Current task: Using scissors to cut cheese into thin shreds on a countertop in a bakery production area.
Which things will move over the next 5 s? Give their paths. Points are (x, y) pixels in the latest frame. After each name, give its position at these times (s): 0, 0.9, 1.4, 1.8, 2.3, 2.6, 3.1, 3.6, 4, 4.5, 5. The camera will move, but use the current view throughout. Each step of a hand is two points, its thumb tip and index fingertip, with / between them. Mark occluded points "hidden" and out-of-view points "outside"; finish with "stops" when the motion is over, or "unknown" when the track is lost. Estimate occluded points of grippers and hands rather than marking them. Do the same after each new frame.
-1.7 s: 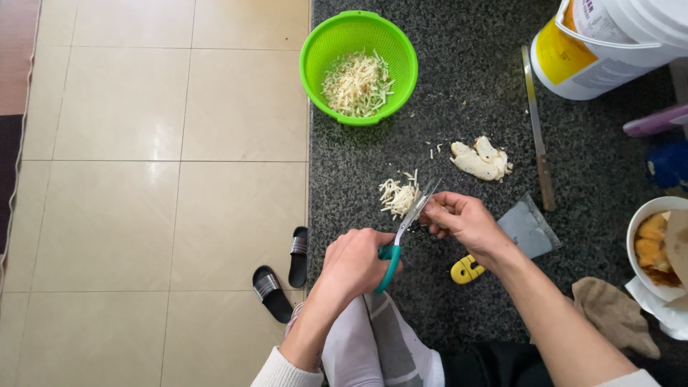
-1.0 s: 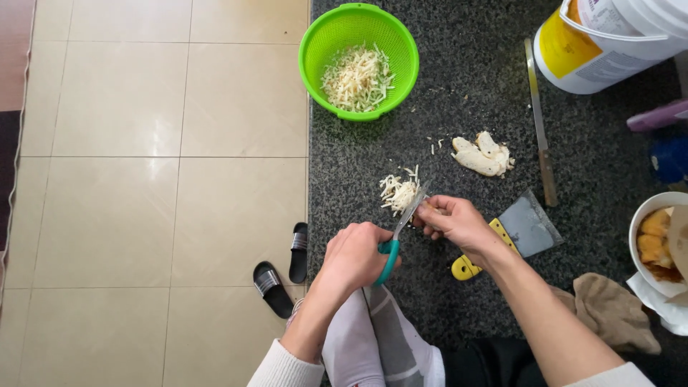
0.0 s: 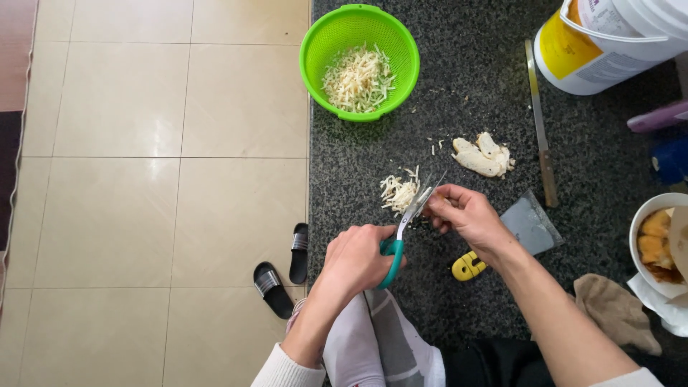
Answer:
left hand: (407, 258)/(398, 235) (404, 259)/(397, 250) (399, 257)/(395, 236) (402, 259)/(397, 235) (403, 260)/(398, 247) (405, 260)/(400, 247) (402, 257)/(396, 245) (398, 258)/(399, 232) (402, 258)/(398, 232) (404, 257)/(402, 236) (404, 256)/(399, 251)
right hand: (427, 201)/(428, 199) (420, 210)/(420, 214) (430, 200)/(430, 199) (428, 202)/(427, 201) (429, 201)/(426, 201) (424, 206)/(422, 204) (421, 208)/(420, 207) (433, 199)/(432, 196) (428, 200)/(427, 199) (425, 203)/(423, 200) (423, 205)/(425, 208)

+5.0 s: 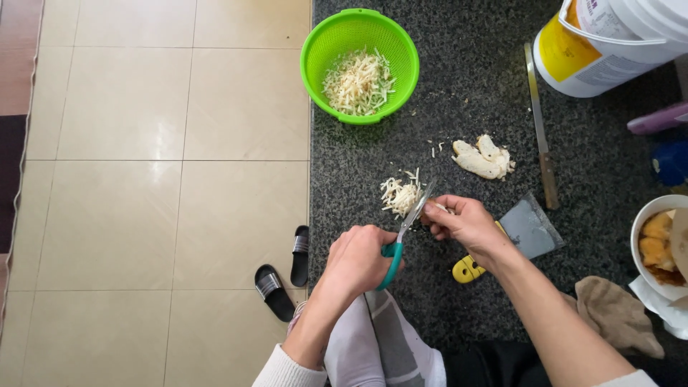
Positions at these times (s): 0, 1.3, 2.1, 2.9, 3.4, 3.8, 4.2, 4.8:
left hand: (404, 258)/(400, 253) (406, 259)/(405, 241) (404, 258)/(399, 241) (406, 259)/(402, 241) (406, 260)/(403, 251) (402, 259)/(400, 252) (403, 258)/(397, 251) (409, 259)/(402, 238)

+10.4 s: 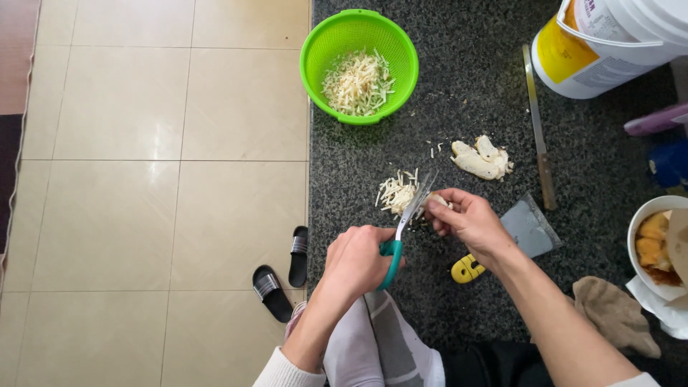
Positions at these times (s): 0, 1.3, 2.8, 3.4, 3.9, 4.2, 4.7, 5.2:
left hand: (402, 257)/(400, 249) (403, 261)/(404, 242) (408, 259)/(400, 235) (408, 261)/(403, 240) (406, 257)/(402, 241) (407, 256)/(402, 237) (413, 258)/(404, 236) (410, 260)/(406, 245)

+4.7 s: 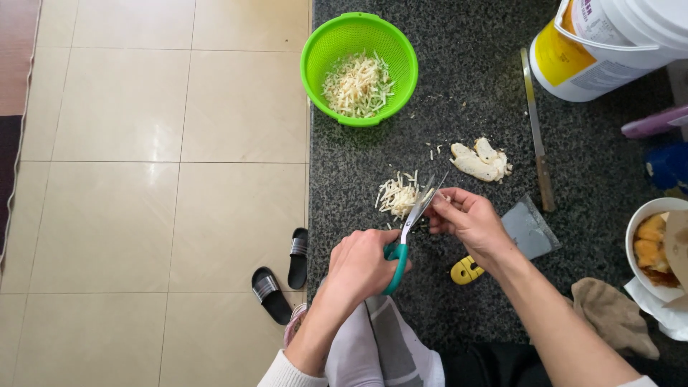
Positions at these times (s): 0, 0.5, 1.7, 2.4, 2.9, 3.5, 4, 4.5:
left hand: (413, 260)/(404, 238) (410, 261)/(405, 247) (407, 260)/(402, 241) (409, 257)/(402, 241) (405, 257)/(404, 251) (408, 261)/(401, 237) (407, 262)/(406, 249) (409, 262)/(405, 256)

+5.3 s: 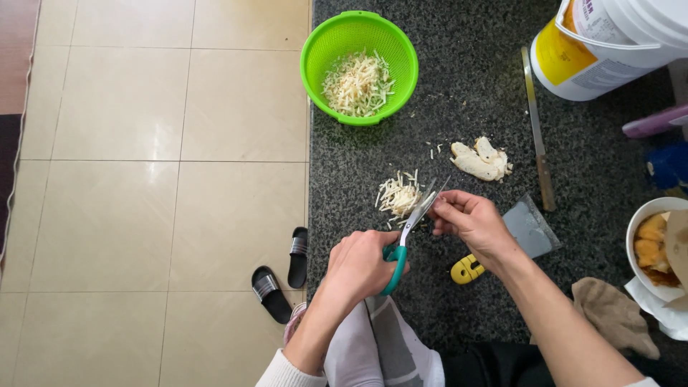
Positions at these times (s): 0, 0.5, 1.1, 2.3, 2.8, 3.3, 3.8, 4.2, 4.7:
left hand: (412, 261)/(402, 239) (406, 266)/(404, 248) (406, 263)/(403, 251) (405, 268)/(404, 248) (405, 267)/(404, 249) (405, 260)/(401, 244) (411, 264)/(403, 243) (407, 265)/(406, 253) (407, 267)/(403, 267)

